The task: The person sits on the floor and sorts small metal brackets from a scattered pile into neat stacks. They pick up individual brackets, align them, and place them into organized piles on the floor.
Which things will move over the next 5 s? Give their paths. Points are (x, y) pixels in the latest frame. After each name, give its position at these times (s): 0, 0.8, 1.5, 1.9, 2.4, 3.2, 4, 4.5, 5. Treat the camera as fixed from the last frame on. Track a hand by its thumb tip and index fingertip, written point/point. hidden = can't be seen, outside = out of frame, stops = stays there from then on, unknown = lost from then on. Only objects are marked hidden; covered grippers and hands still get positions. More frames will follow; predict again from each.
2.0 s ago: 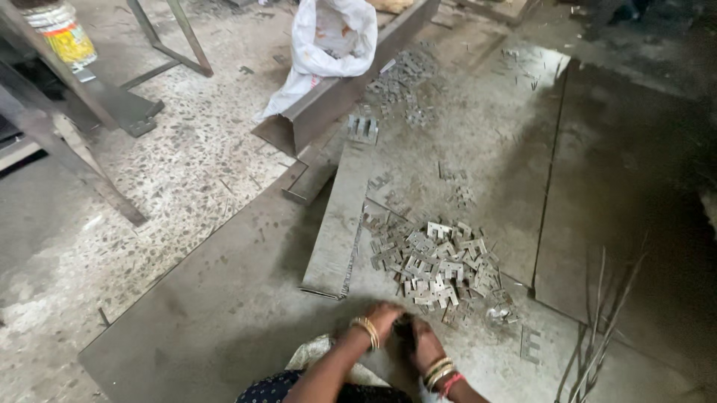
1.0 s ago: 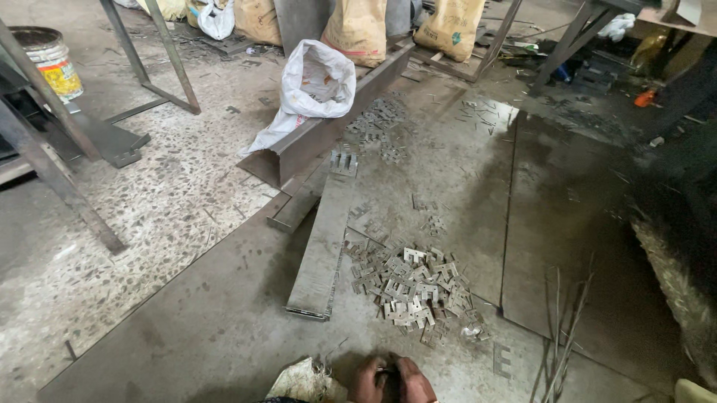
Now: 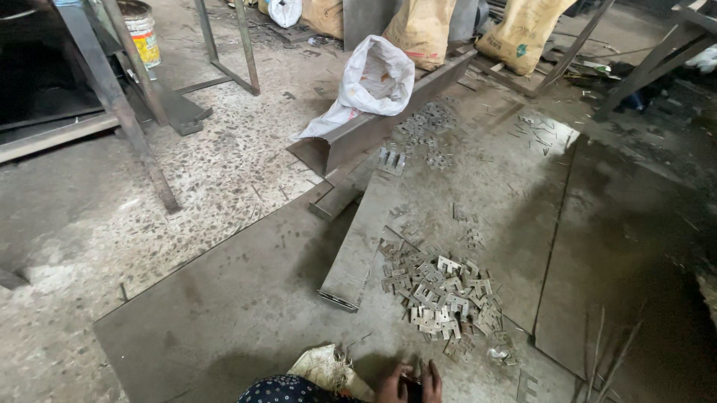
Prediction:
thick stack of E-shaped metal brackets: (413, 387) (418, 390) (417, 390) (421, 383) (432, 312) (397, 164) stops
left hand: (412, 373)/(418, 352) (423, 377)/(422, 360) (418, 373)/(421, 359) (422, 372)/(424, 356) (392, 346)/(389, 337) (439, 358)/(437, 348) (416, 350)/(415, 345) (419, 347)/(418, 343) (415, 344)/(413, 342)
right hand: (416, 367)/(416, 346) (419, 366)/(424, 346) (422, 369)/(429, 351) (421, 359)/(429, 342) (430, 317)/(437, 304) (410, 177)/(420, 157) (452, 290)/(452, 279) (444, 267)/(454, 266) (412, 259)/(404, 252)

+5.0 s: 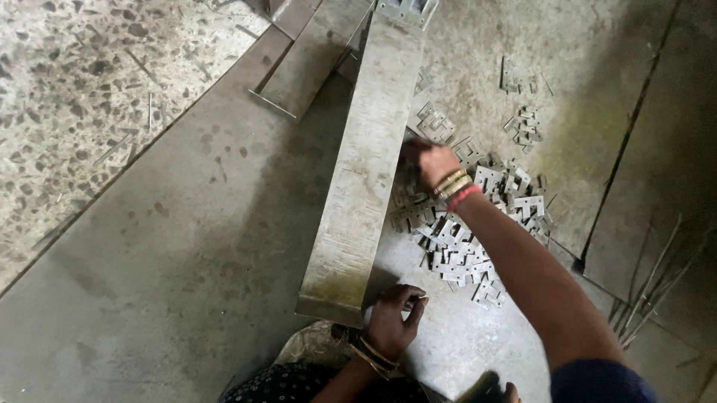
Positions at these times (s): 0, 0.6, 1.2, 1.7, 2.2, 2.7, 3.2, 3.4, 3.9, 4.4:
loose stack of E-shaped metal brackets: hidden hidden (389, 308) (386, 322) (385, 313) (383, 332) (393, 320) (384, 308) (412, 318) (413, 319)
left hand: (423, 302)/(420, 297) (402, 301)/(400, 295) (366, 289)/(397, 286) (373, 304)/(399, 296) (366, 294)/(384, 278) (395, 332)/(387, 297) (416, 310)/(401, 283) (408, 307)/(393, 277) (424, 318)/(415, 289) (425, 317)/(421, 287)
right hand: (416, 163)/(403, 150) (468, 271)/(438, 266) (442, 314)/(440, 298) (453, 309)/(460, 300) (440, 342)/(436, 324) (427, 311)/(432, 297) (570, 154)/(552, 127) (549, 162)/(538, 136) (534, 304)/(539, 297) (487, 317)/(513, 309)

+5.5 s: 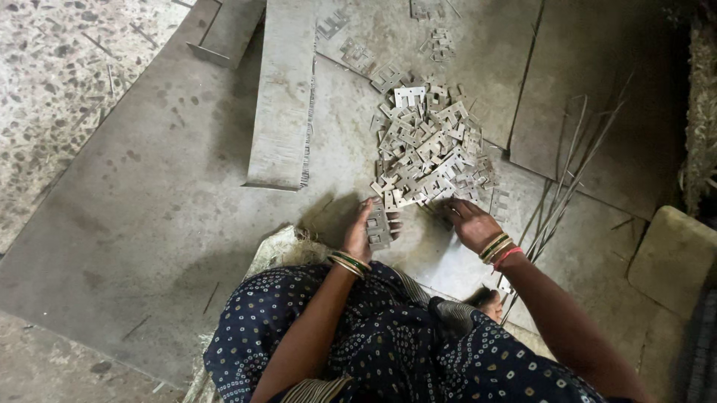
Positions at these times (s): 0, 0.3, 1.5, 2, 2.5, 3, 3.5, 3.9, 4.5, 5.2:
loose stack of E-shaped metal brackets: (379, 225) (374, 224) (372, 220) (369, 214) (373, 220) (382, 219) (376, 226) stops
left hand: (367, 202)/(383, 201) (364, 202)/(374, 202) (363, 198)/(378, 200) (356, 196)/(369, 191) (366, 201)/(374, 197) (367, 197)/(380, 196) (365, 202)/(381, 203) (366, 202)/(380, 202) (378, 209)/(375, 198) (377, 208)/(382, 204)
right hand: (461, 222)/(442, 203) (449, 228)/(444, 209) (404, 186)/(414, 172) (417, 186)/(415, 179) (442, 182)/(437, 175) (447, 212)/(456, 197) (455, 184)/(447, 166) (463, 187)/(464, 179) (444, 211)/(433, 194) (451, 197)/(437, 179)

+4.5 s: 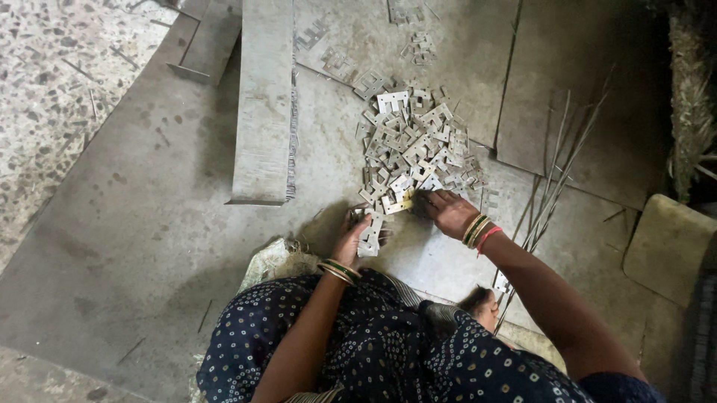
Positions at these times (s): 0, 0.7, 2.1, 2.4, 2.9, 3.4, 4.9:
left hand: (369, 217)/(365, 205) (368, 216)/(373, 211) (345, 206)/(360, 205) (347, 206)/(359, 204) (334, 205)/(360, 210) (324, 205)/(354, 201) (330, 201)/(359, 205)
right hand: (435, 215)/(423, 199) (440, 201)/(426, 184) (407, 203)/(407, 175) (408, 213)/(414, 190) (391, 205)/(398, 189) (406, 212)/(409, 207) (382, 213)/(403, 190)

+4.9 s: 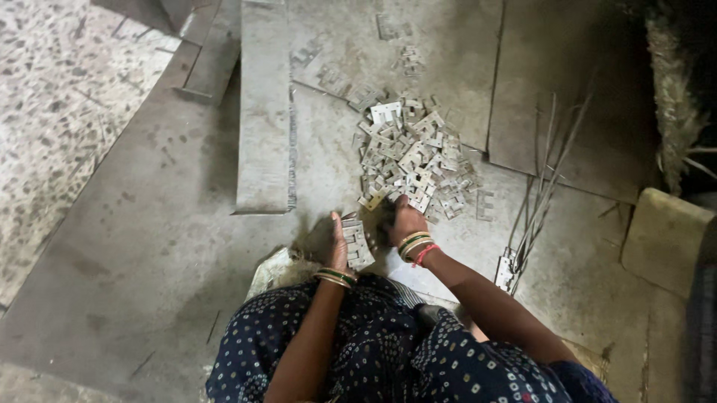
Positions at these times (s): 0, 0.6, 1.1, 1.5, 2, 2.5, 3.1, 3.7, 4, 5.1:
loose stack of E-shaped metal brackets: (356, 243) (365, 246) (363, 246) (367, 245) (372, 248) (368, 243) stops
left hand: (331, 212)/(359, 215) (346, 212)/(372, 227) (345, 216)/(368, 222) (350, 215)/(371, 219) (356, 219)/(376, 222) (340, 214)/(371, 218) (351, 213)/(374, 220) (358, 216)/(375, 218) stops
right hand: (381, 220)/(401, 197) (409, 220)/(400, 212) (439, 199)/(426, 184) (439, 212)/(427, 184) (435, 184)/(442, 171) (444, 191)/(443, 184) (447, 220)/(442, 212) (432, 214)/(415, 196) (411, 220)/(409, 214) (406, 215)/(396, 190)

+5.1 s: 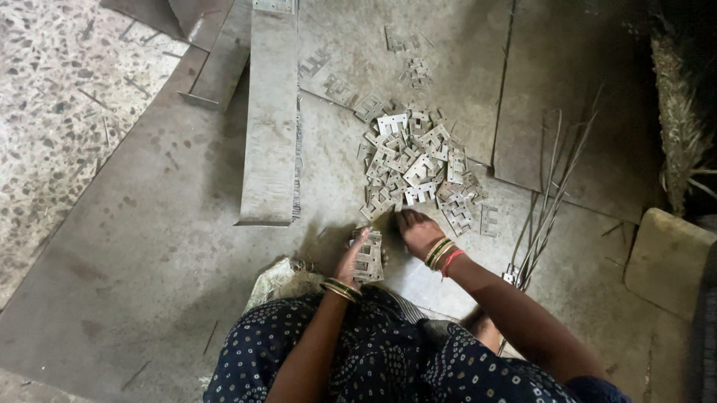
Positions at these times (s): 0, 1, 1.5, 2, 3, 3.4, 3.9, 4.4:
left hand: (361, 232)/(374, 233) (336, 226)/(369, 229) (350, 228)/(368, 230) (362, 238)/(372, 240) (343, 231)/(369, 244) (360, 231)/(372, 239) (371, 235)/(376, 232) (364, 228)/(380, 234)
right hand: (407, 229)/(398, 205) (422, 209)/(422, 197) (422, 250)/(421, 227) (419, 220)/(424, 209) (471, 154)/(459, 140) (466, 220)/(459, 214) (423, 208)/(438, 205) (439, 219)/(443, 216)

